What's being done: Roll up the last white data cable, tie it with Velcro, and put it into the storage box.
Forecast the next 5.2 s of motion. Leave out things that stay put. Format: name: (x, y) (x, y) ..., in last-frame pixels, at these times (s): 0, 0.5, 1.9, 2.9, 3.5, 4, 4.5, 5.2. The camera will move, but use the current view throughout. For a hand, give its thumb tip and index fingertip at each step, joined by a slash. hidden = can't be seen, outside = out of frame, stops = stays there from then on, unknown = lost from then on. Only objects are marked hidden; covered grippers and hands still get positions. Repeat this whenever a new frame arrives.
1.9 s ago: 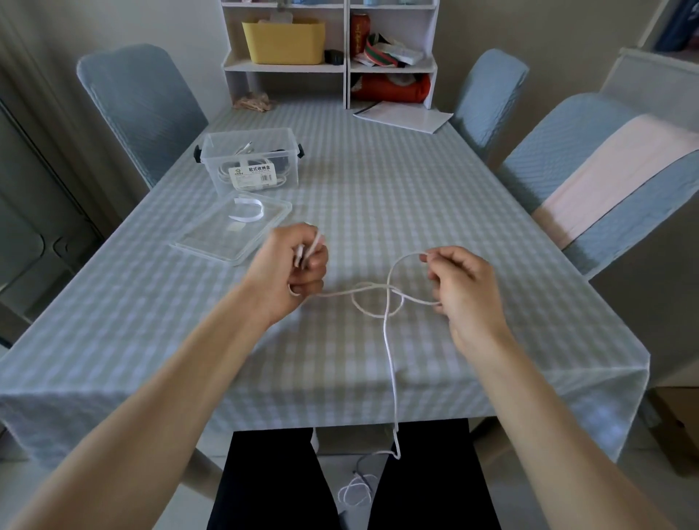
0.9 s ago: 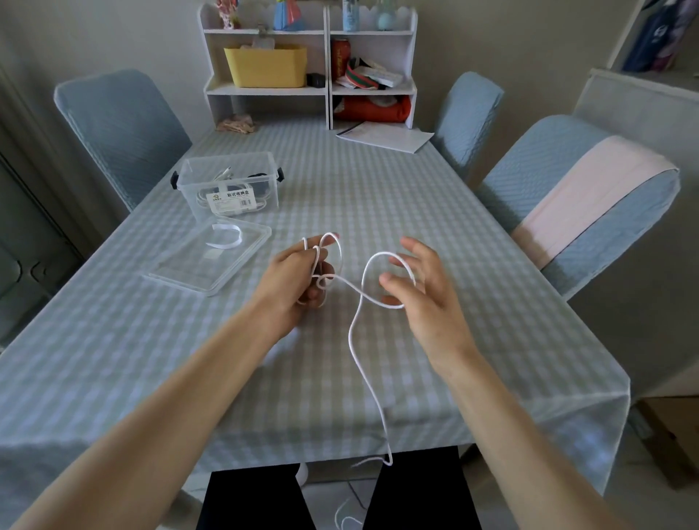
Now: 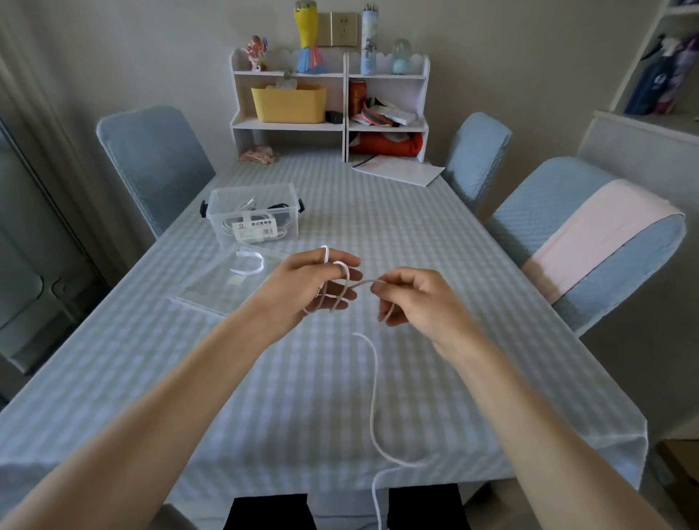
white data cable: (358, 284) (342, 270) (369, 285) (371, 289) (367, 282) (369, 283) (369, 269) (356, 259)
left hand: (344, 272)/(359, 266) (350, 248)/(347, 253) (330, 254)/(340, 251) (337, 241)/(340, 252) (333, 251)/(331, 253) (343, 253)/(346, 255) (366, 262)/(366, 263) (338, 252)/(347, 252)
right hand: (373, 286)/(371, 293) (352, 238)/(355, 250) (362, 255)/(360, 257) (375, 254)/(374, 261) (374, 253)/(373, 256) (374, 257)/(373, 258) (388, 249)/(386, 252) (372, 253)/(377, 250)

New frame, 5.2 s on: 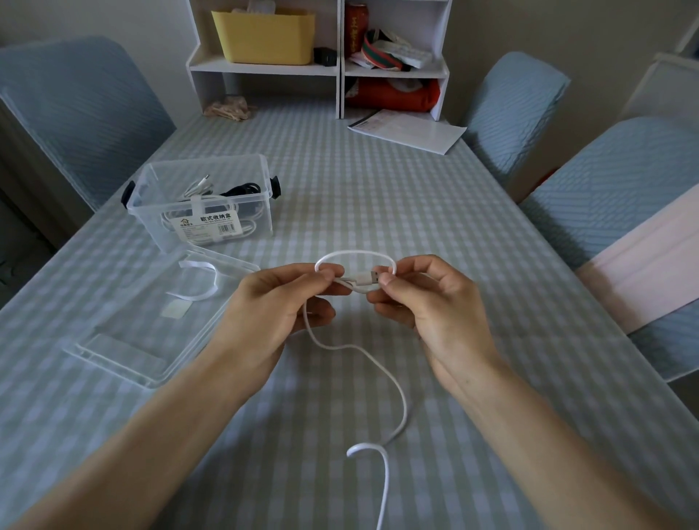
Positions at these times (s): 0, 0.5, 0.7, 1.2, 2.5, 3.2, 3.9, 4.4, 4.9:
white data cable: (355, 287) (354, 294) (367, 277) (351, 291) (359, 319) (372, 301) (362, 327) (348, 334) (345, 336)
left hand: (327, 277)/(340, 274) (339, 282)/(354, 282) (339, 275)/(328, 276) (329, 257)/(341, 262) (336, 278)/(338, 297) (330, 288)/(329, 312) (324, 296)/(336, 294) (303, 299)/(328, 297) (298, 297)/(323, 293)
right hand: (381, 278)/(388, 275) (375, 279)/(373, 270) (397, 268)/(396, 262) (375, 281)/(375, 281) (361, 289)/(356, 317) (351, 309)/(345, 300) (368, 292)/(355, 285) (343, 301)/(338, 290) (348, 308)/(330, 305)

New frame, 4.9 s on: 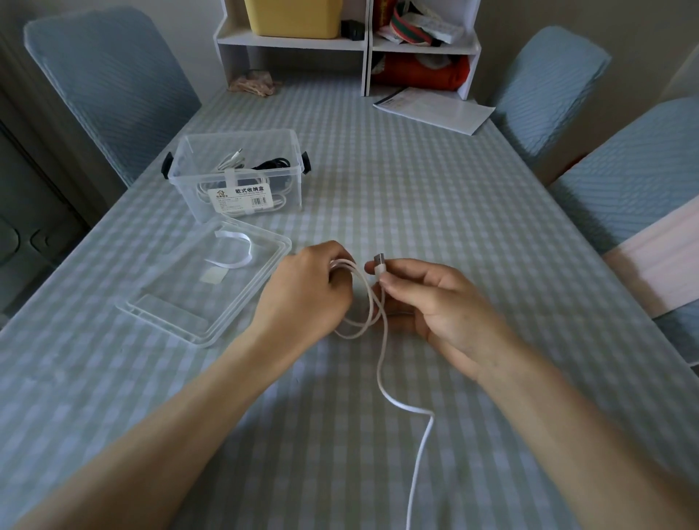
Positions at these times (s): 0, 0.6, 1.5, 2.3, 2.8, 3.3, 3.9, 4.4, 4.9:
white data cable: (375, 306) (379, 288) (375, 284) (381, 269) (354, 247) (368, 253) (376, 247) (379, 266) (384, 263)
left hand: (330, 268)/(354, 265) (340, 284)/(355, 237) (355, 278)/(330, 297) (349, 256)/(333, 290) (329, 250)/(319, 269) (336, 244)/(325, 282) (358, 251)/(348, 300) (356, 267)/(336, 295) (366, 282)/(344, 313)
right hand: (379, 279)/(361, 276) (387, 295)/(358, 286) (385, 282)/(388, 303) (380, 278)/(381, 312) (427, 248)/(422, 261) (394, 260)/(375, 278) (376, 274)/(384, 307) (375, 281)/(409, 322) (381, 275)/(404, 311)

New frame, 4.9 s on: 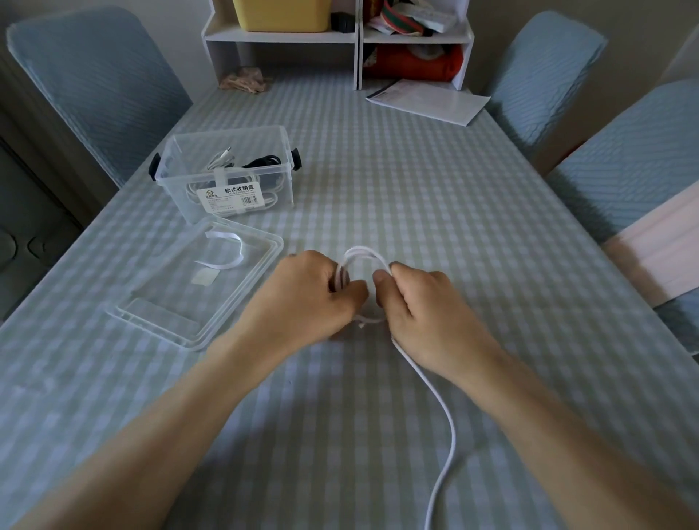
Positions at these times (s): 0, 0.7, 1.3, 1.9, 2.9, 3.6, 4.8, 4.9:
white data cable: (376, 260) (348, 269) (371, 273) (374, 268) (382, 309) (371, 301) (387, 192) (382, 169)
left hand: (358, 279)/(337, 311) (303, 254)/(328, 259) (350, 255)/(364, 281) (340, 263)/(342, 276) (366, 290)/(346, 308) (360, 302)/(347, 319) (369, 194)/(366, 207) (369, 180)/(370, 189)
right hand: (373, 271)/(397, 308) (373, 291)/(361, 302) (385, 257)/(374, 281) (363, 274)/(387, 313) (376, 272)/(385, 305) (371, 293)/(358, 302) (385, 166)/(401, 192) (383, 142)/(406, 166)

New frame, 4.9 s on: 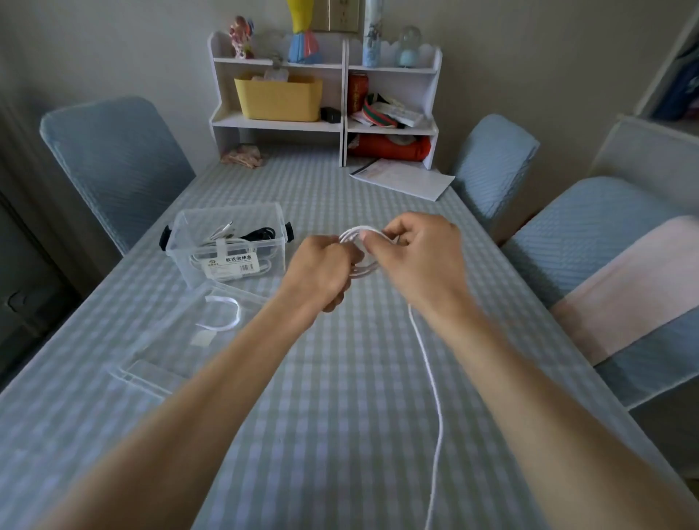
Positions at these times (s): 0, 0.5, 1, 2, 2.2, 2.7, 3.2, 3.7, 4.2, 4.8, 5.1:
white data cable: (362, 250) (346, 299) (337, 320) (339, 307) (343, 303) (350, 311) (345, 311) (334, 331) (312, 308) (282, 263) (303, 293)
left hand: (352, 257)/(352, 266) (337, 296)/(336, 315) (316, 319)/(329, 326) (318, 302)/(303, 329) (327, 301)/(316, 325) (343, 303)/(339, 331) (335, 285)/(335, 308) (326, 311)/(362, 326) (298, 288)/(292, 291) (261, 246)/(271, 239) (306, 267)/(310, 275)
right hand: (362, 231)/(380, 248) (352, 290)/(352, 312) (347, 316)/(375, 334) (362, 351)/(368, 367) (385, 294)/(386, 308) (368, 282)/(366, 313) (357, 303)/(365, 334) (347, 317)/(359, 341) (352, 308)/(359, 332) (344, 325)/(350, 349) (347, 333)/(362, 347)

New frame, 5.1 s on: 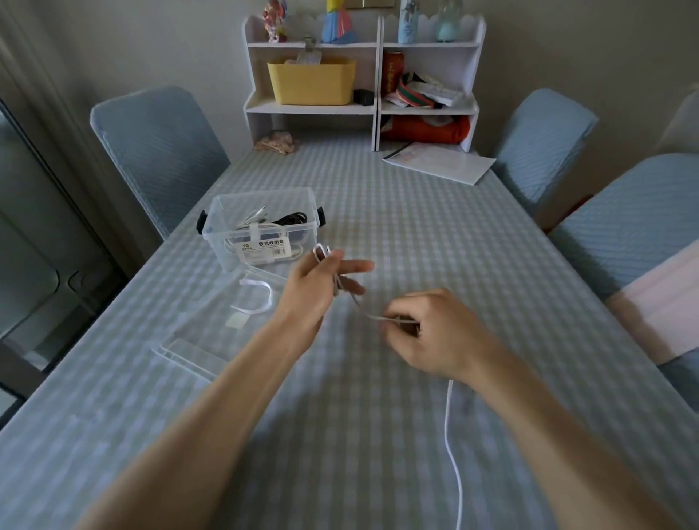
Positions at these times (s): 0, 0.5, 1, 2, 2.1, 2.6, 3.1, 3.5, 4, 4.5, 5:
white data cable: (336, 279) (337, 276) (302, 275) (380, 295) (384, 299) (385, 303) (309, 279) (299, 268) (339, 276) (385, 310) (370, 298)
left hand: (339, 251)/(344, 260) (333, 256)/(333, 239) (293, 261)/(289, 243) (395, 293)/(402, 285) (390, 301)/(407, 294) (378, 283)/(389, 292) (298, 260)/(295, 249) (281, 243)/(288, 233) (342, 254)/(347, 250) (384, 311)/(396, 313) (363, 277)/(362, 275)
right hand: (381, 320)/(397, 335) (390, 312)/(390, 326) (428, 302)/(442, 327) (404, 287)/(399, 307) (416, 271)/(409, 288) (419, 274)/(420, 288) (418, 296)/(413, 309) (436, 280)/(436, 292) (401, 322)/(389, 325) (416, 298)/(415, 293) (413, 307)/(411, 314)

